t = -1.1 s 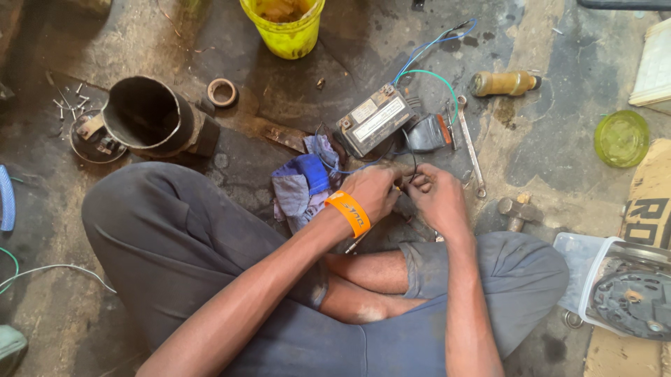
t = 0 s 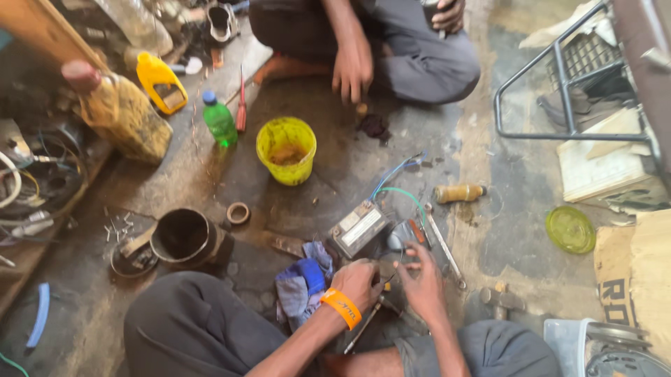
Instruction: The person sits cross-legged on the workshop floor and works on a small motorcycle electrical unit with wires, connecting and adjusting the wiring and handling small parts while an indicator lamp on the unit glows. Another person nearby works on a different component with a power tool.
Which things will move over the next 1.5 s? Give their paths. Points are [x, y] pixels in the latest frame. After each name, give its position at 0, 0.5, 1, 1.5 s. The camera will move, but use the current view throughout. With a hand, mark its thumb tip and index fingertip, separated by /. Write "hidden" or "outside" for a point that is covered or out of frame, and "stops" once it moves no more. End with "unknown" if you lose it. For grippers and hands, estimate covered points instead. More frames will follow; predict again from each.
small electrical part with black wire: [387, 283] [376, 268] [385, 281] [378, 286]
left hand: [382, 284]/[373, 283] [373, 269]/[369, 266] [319, 232]/[316, 222] [310, 247]/[306, 229]
right hand: [396, 265]/[406, 243] [383, 273]/[379, 265] [374, 284]/[376, 280] [368, 291]/[368, 285]

